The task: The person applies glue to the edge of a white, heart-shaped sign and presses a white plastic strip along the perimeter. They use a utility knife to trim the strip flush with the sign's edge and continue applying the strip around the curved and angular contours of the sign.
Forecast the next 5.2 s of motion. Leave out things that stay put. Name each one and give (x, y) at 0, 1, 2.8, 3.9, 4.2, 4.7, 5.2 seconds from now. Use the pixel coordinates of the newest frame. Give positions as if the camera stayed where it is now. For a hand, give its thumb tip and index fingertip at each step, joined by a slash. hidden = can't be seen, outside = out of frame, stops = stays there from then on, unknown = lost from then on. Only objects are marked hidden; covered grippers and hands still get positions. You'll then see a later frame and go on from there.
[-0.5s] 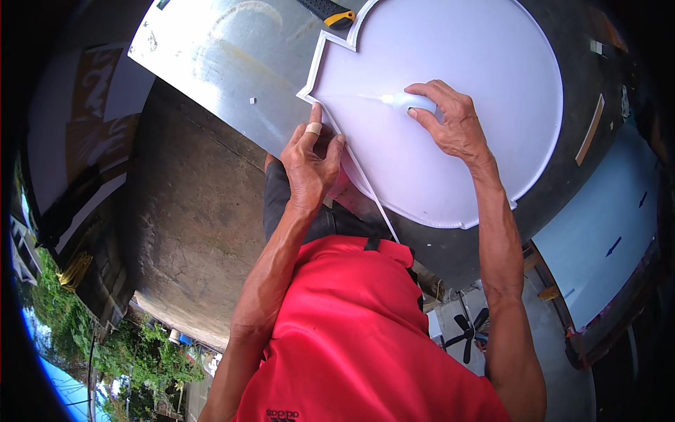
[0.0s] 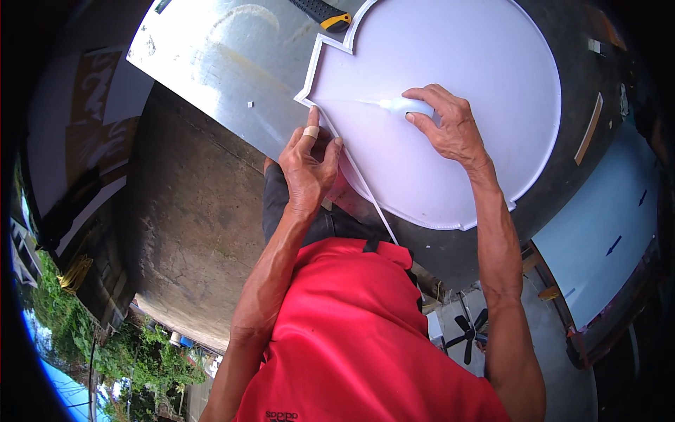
small white glue bottle: (409, 107) (477, 118) (471, 125) stops
long white plastic strip: (359, 175) (363, 177) (353, 133) (354, 132) (355, 135) (383, 191) (385, 191)
left hand: (337, 141)/(317, 108) (339, 137)/(319, 104) (333, 108)/(314, 98) stops
right hand: (412, 114)/(410, 96) (469, 121)/(478, 109) (364, 146)/(361, 143) (365, 145)/(361, 141) (363, 145)/(362, 145) (323, 96)/(336, 94) (327, 93)/(339, 89)

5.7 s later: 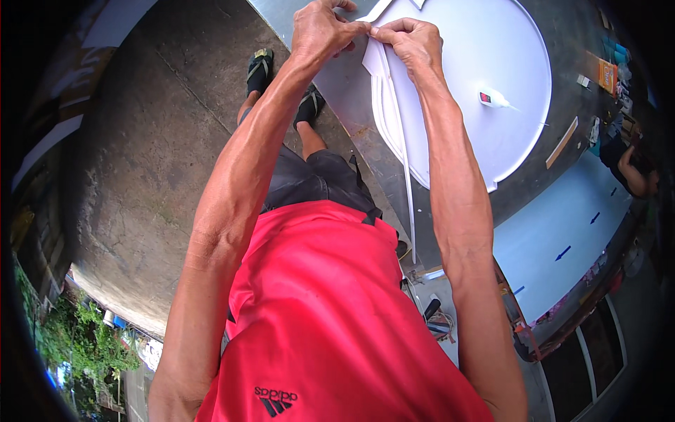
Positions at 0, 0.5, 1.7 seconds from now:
long white plastic strip: (402, 137) (379, 50) (408, 154)
right hand: (373, 33)/(381, 33) (384, 49)/(389, 50) (378, 49)/(386, 48)

